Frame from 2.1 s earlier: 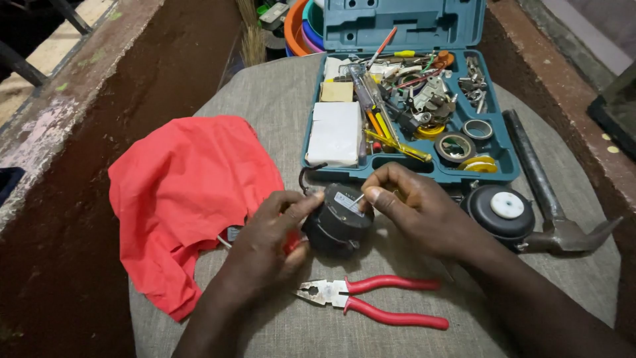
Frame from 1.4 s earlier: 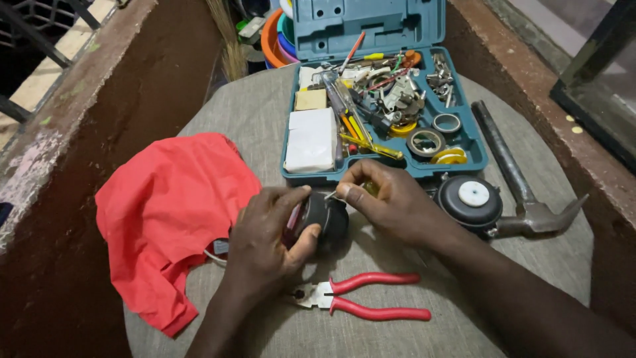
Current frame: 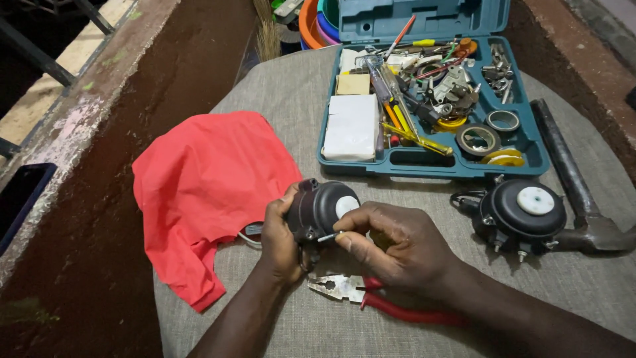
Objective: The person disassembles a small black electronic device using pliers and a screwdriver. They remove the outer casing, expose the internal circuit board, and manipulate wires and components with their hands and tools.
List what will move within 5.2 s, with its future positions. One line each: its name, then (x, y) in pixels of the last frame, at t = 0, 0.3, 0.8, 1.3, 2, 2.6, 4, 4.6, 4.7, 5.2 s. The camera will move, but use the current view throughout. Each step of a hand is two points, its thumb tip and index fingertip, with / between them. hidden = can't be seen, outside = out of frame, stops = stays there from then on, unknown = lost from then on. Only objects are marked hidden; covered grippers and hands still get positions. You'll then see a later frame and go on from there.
round black motor with white cap: (323, 212) (325, 211) (327, 210) (330, 210) (333, 212) (331, 211) (331, 213) (308, 204) (303, 204) (294, 201)
red-handled pliers: (366, 290) (366, 290) (366, 290) (366, 290) (366, 290) (366, 290) (366, 290) (366, 290) (366, 290) (367, 278)
small yellow-handled screwdriver: hidden hidden hidden hidden hidden hidden hidden (388, 236) (385, 253) (368, 267)
long silver bolt: (329, 237) (325, 234) (328, 232) (335, 232) (342, 234) (347, 232) (338, 239) (284, 208) stops
left hand: (287, 191)/(316, 187) (289, 194)/(317, 188) (291, 195)/(318, 187) (294, 197)/(317, 188) (301, 205)/(320, 184) (298, 204)/(317, 183) (301, 207)/(315, 185) (280, 204)/(294, 180) (266, 202)/(281, 184) (250, 198)/(276, 187)
right hand: (343, 241)/(337, 233) (342, 239)/(338, 227) (345, 239)/(339, 227) (351, 234)/(360, 233) (354, 222)/(372, 252) (357, 219)/(370, 235) (351, 223)/(367, 248) (365, 240)/(380, 224) (361, 279)/(378, 244) (376, 289)/(374, 275)

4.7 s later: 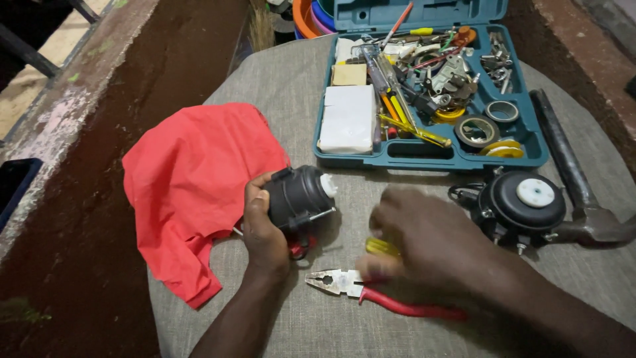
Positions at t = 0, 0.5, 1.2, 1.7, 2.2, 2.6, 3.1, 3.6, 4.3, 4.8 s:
round black motor with white cap: (299, 198) (290, 195) (295, 197) (301, 200) (309, 211) (308, 211) (308, 204) (302, 203) (303, 203) (303, 211)
red-handled pliers: (363, 285) (364, 272) (378, 222) (377, 165) (353, 190) (351, 193) (346, 198) (345, 204) (358, 200) (360, 213)
small yellow-handled screwdriver: (383, 248) (361, 277) stops
left hand: (261, 197)/(276, 178) (245, 192)/(271, 181) (241, 181)/(294, 181) (256, 177)/(310, 185) (270, 177)/(315, 192) (271, 179)/(315, 192) (262, 182)/(304, 178) (256, 196)/(263, 183) (329, 213)/(279, 182) (316, 209)/(288, 178)
right hand: (358, 273)/(376, 237) (373, 283)/(372, 269) (373, 251)/(374, 261) (387, 211)/(361, 173) (376, 227)/(342, 189) (380, 231)/(348, 189) (356, 232)/(340, 197) (351, 238)/(352, 222) (366, 232)/(357, 190) (369, 244)/(364, 192)

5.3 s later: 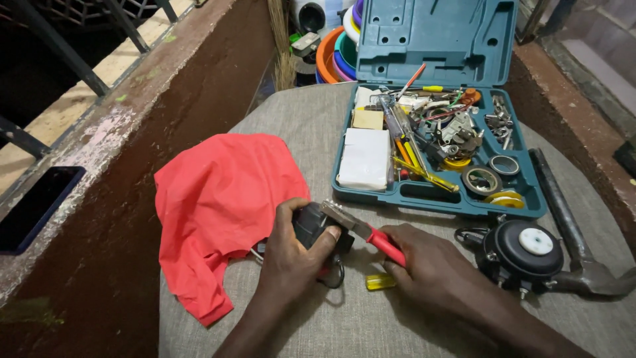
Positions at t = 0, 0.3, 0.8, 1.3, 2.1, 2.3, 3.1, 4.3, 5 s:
round black motor with white cap: (321, 232) (319, 233) (325, 232) (324, 232) (329, 263) (334, 283) (319, 235) (320, 254) (326, 258)
red-handled pliers: (373, 236) (363, 242) (371, 249) (368, 251) (372, 254) (374, 254) (366, 228) (371, 249) (370, 249)
long silver bolt: hidden hidden hidden hidden hidden hidden (327, 199) (322, 220) (323, 222)
left hand: (333, 231)/(309, 206) (340, 242)/(310, 207) (339, 250)/(320, 210) (336, 252)/(317, 211) (333, 268)/(332, 229) (328, 274)/(340, 240) (328, 245)/(298, 212) (310, 245)/(308, 210) (313, 226)/(323, 219)
right hand: (379, 253)/(373, 275) (370, 270)/(366, 264) (380, 277)/(379, 277) (370, 280)/(371, 266) (387, 284)/(373, 258) (397, 280)/(377, 255) (363, 262)/(362, 266) (360, 270)/(369, 271) (361, 274)/(366, 266)

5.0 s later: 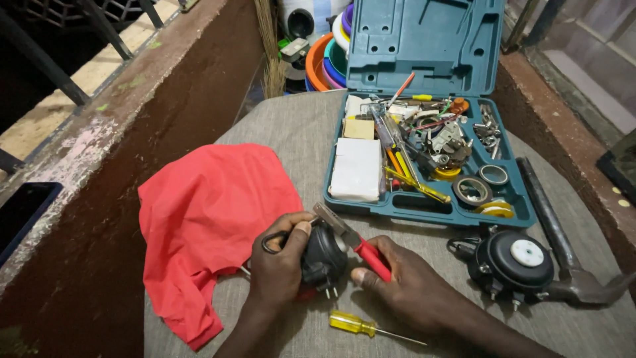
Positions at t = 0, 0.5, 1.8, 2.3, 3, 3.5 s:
round black motor with white cap: (318, 258) (316, 254) (314, 248) (327, 279) (328, 263) (321, 268)
red-handled pliers: (362, 247) (359, 250) (361, 248) (364, 279) (359, 276) (399, 213)
long silver bolt: (314, 221) (314, 216) (318, 217) hidden hidden (372, 174)
left hand: (304, 225)/(314, 219) (299, 219)/(311, 215) (280, 222)/(297, 215) (338, 331)/(343, 240) (355, 295)/(327, 233) (342, 292)/(316, 237)
right hand: (353, 272)/(357, 264) (344, 274)/(349, 259) (352, 273)/(353, 259) (364, 296)/(363, 273) (352, 295)/(357, 279) (382, 246)/(371, 229)

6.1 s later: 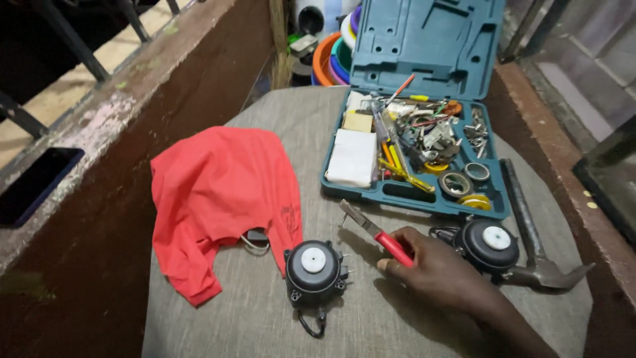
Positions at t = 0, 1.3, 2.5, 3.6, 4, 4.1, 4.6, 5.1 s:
round black motor with white cap: (314, 271) (314, 271) (329, 253) (338, 206) (352, 205) (353, 206) (358, 217) (357, 218)
red-handled pliers: (380, 235) (371, 248) hidden (410, 250) stops
long silver bolt: (344, 220) (337, 191) hidden hidden hidden hidden hidden hidden
left hand: (244, 345)/(250, 334) (332, 191)/(333, 192) (338, 260)/(334, 221) (327, 184)/(333, 174) (334, 183)/(346, 176) (350, 196)/(348, 172) (376, 220)/(360, 186) (370, 214)/(363, 184)
right hand: (380, 263)/(387, 245) (381, 262)/(384, 277) (351, 296)/(360, 226) (377, 213)/(377, 178) (362, 211)/(364, 178) (373, 198)/(363, 179) (381, 190)/(363, 186) (381, 187)/(363, 189)

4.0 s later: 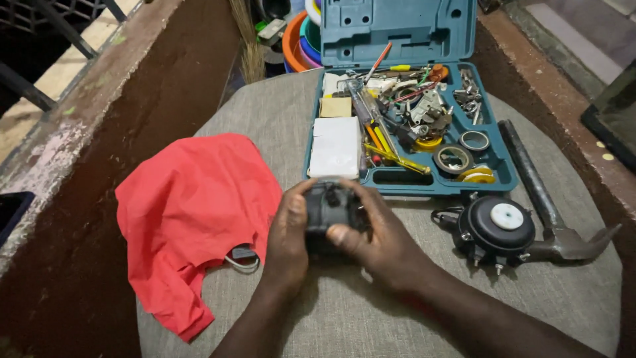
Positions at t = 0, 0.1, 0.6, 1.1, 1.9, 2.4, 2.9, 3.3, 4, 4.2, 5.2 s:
round black motor with white cap: (331, 214) (332, 216) (339, 228) (337, 229) (353, 231) (346, 231) (343, 228) (326, 216) (333, 230) (332, 234) (325, 228)
left hand: (297, 202)/(316, 186) (314, 219)/(317, 181) (352, 239)/(330, 198) (343, 232)/(333, 195) (372, 285)/(334, 187) (367, 275)/(330, 199) (364, 268)/(326, 197) (341, 235)/(316, 189) (335, 227)/(325, 194) (344, 233)/(330, 199) (318, 213)/(317, 197)
right hand: (333, 232)/(335, 185) (342, 215)/(335, 186) (353, 201)/(337, 195) (351, 199)/(336, 199) (366, 176)/(335, 214) (365, 186)/(343, 224) (365, 181)/(341, 235) (339, 213)/(339, 184) (350, 202)/(336, 193) (346, 204)/(334, 197) (335, 236)/(341, 189)

